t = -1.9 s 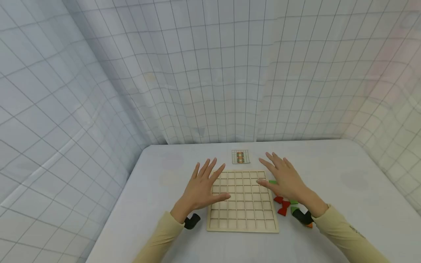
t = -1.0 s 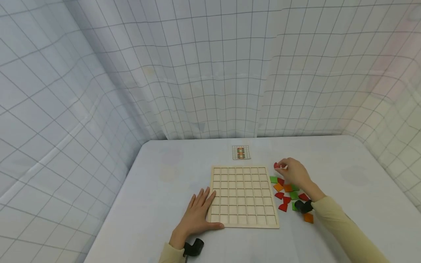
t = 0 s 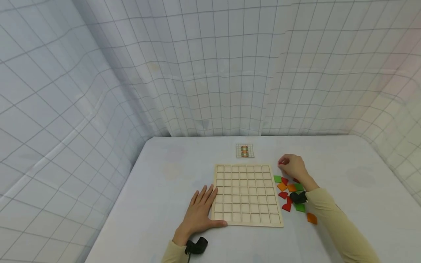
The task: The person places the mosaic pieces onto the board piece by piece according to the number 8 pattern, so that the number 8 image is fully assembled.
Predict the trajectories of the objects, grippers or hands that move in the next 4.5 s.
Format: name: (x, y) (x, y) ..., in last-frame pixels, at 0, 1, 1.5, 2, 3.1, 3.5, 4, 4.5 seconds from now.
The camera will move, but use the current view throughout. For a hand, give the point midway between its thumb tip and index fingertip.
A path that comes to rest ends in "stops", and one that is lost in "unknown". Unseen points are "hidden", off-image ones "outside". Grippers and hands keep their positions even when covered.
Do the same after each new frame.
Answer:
red quarter-circle tile: (283, 161) (249, 164) (236, 174) stops
right hand: (272, 164) (239, 167) (230, 172) (229, 173) (252, 170) (276, 168) (285, 174) (283, 173)

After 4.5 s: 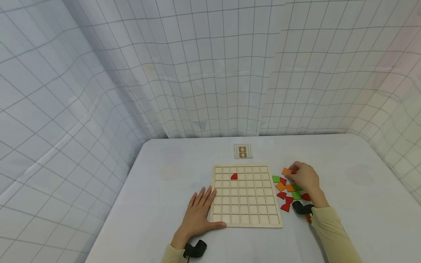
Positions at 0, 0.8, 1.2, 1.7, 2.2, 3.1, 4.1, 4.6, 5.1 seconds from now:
orange square tile: (286, 172) (284, 169) (275, 168) (253, 172) (242, 177) stops
right hand: (281, 173) (279, 171) (270, 169) (248, 172) (236, 175) (235, 174) (264, 165) (283, 169) (284, 176)

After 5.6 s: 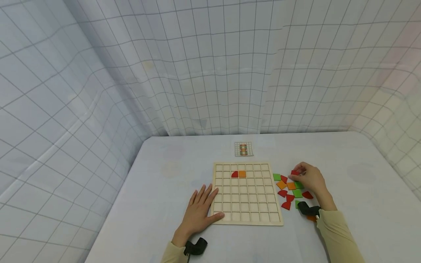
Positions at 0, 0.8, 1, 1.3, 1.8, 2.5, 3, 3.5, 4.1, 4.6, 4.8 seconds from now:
red quarter-circle tile: (295, 172) (290, 170) (283, 169) (271, 170) (256, 171) (249, 174) stops
right hand: (285, 174) (282, 172) (277, 170) (265, 168) (249, 168) (241, 171) (241, 172) (242, 174) (266, 172) (269, 177) (270, 177)

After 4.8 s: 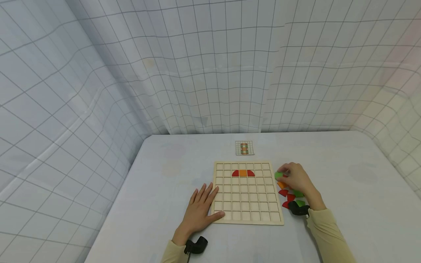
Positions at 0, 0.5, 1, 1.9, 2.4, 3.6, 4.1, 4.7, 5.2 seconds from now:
green square tile: (279, 175) (278, 174) (269, 171) (237, 178) stops
right hand: (270, 176) (272, 173) (262, 169) (231, 177) (229, 177) (241, 178) (280, 177) (295, 187) (297, 187)

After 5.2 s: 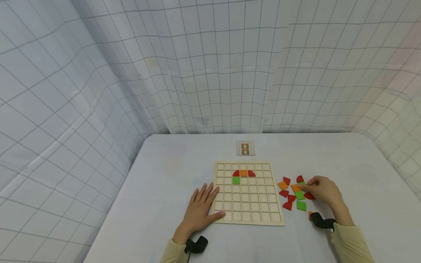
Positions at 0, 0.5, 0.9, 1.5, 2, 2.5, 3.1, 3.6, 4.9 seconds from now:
green square tile: (303, 185) (307, 184) (309, 183) (273, 173) (252, 179) stops
right hand: (298, 188) (301, 187) (302, 185) (267, 172) (245, 177) (245, 179) (245, 181) (276, 176) (281, 178)

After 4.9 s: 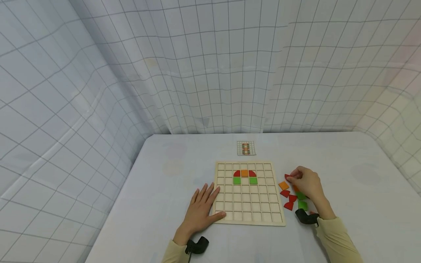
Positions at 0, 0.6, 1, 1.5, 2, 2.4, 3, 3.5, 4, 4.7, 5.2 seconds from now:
red quarter-circle tile: (288, 177) (274, 174) (253, 183) (239, 187) stops
right hand: (282, 178) (268, 176) (247, 184) (233, 186) (231, 187) (232, 187) (249, 181) (272, 179) (276, 184) (274, 183) (274, 175)

